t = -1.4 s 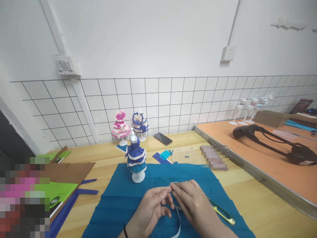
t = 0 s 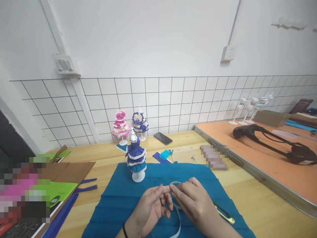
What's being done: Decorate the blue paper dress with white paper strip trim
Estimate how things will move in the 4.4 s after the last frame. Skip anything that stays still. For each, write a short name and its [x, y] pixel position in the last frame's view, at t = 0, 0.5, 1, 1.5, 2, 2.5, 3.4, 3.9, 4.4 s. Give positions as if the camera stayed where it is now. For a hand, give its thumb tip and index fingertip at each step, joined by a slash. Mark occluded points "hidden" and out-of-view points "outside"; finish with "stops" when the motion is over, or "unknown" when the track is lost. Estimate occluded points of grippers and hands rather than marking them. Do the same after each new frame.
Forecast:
small dark blue bow: hidden hidden hidden hidden hidden [151, 155] [134, 147] stops
left hand: [163, 183]/[173, 194] [162, 182]/[175, 198] [162, 182]/[174, 200] [170, 188]/[176, 198] [130, 144]/[125, 131] [129, 140]/[137, 133] stops
right hand: [177, 195]/[169, 189] [177, 194]/[170, 188] [175, 194]/[169, 190] [178, 180]/[182, 193] [173, 178]/[176, 185] [150, 157]/[154, 157] [136, 149]/[139, 148] [135, 147]/[141, 147] [135, 148]/[135, 151]

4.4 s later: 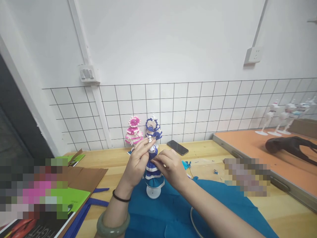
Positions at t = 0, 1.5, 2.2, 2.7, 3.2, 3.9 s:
small teal bow: [177, 201] [177, 201] [175, 208] [173, 207] [154, 161] [153, 160]
right hand: [155, 159]/[154, 162] [180, 224]/[177, 223] [180, 223]/[175, 224] [174, 205]/[174, 209] [156, 162]/[157, 158] [155, 160]/[156, 154]

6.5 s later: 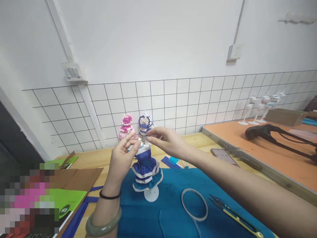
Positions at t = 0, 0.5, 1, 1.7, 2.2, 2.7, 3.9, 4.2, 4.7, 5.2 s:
blue ruffled dress on white mannequin stand: [146, 169] [146, 171] [155, 170] [155, 178] [161, 175] [161, 166] [151, 162] [150, 162] [150, 162] [152, 165]
left hand: [141, 142]/[136, 132] [137, 145]/[129, 129] [151, 159]/[145, 134] [160, 168]/[150, 133] [140, 152]/[142, 133] [140, 150]/[144, 140] [150, 148]/[140, 131] [150, 150]/[140, 130] [150, 149]/[138, 129] [154, 151]/[138, 128]
right hand: [148, 138]/[145, 139] [139, 140]/[145, 146] [150, 132]/[151, 136] [159, 135]/[157, 139] [165, 128]/[160, 127] [161, 126]/[157, 124] [146, 125]/[142, 124] [144, 125]/[141, 125] [142, 126]/[139, 128] [146, 127]/[144, 128]

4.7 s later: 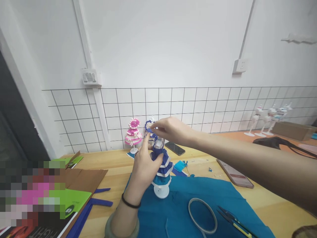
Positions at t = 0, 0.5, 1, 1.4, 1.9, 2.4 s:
blue ruffled dress on white mannequin stand: [161, 165] [163, 168] [170, 148] [160, 145] stops
left hand: [161, 152]/[150, 132] [166, 154]/[151, 131] [148, 140]/[137, 130] [150, 141]/[140, 133] [150, 141]/[139, 133] [150, 144]/[140, 134]
right hand: [155, 129]/[152, 131] [159, 130]/[156, 131] [165, 122]/[163, 122] [159, 125]/[158, 122] [156, 126]/[155, 124] [156, 126]/[156, 123]

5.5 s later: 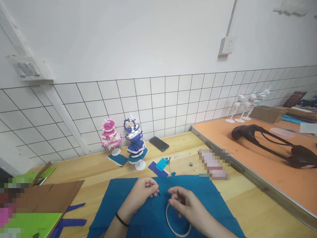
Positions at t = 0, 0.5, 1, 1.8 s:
left hand: [160, 186]/[159, 190] [158, 182]/[157, 182] [150, 179]/[150, 182] [149, 181]/[150, 183]
right hand: [169, 200]/[167, 194] [165, 184]/[166, 188] [171, 156]/[171, 154] [168, 160]/[168, 158]

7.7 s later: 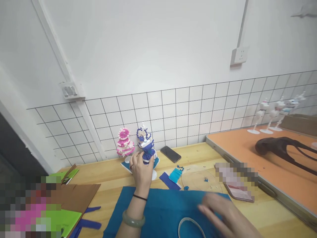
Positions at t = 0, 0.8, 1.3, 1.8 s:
left hand: [151, 157]/[145, 152] [152, 158]/[148, 153] [148, 158]/[144, 154] [138, 162]/[133, 157]
right hand: [197, 194]/[199, 206] [144, 141]/[144, 139] [144, 142]/[144, 139] [142, 137]/[146, 139]

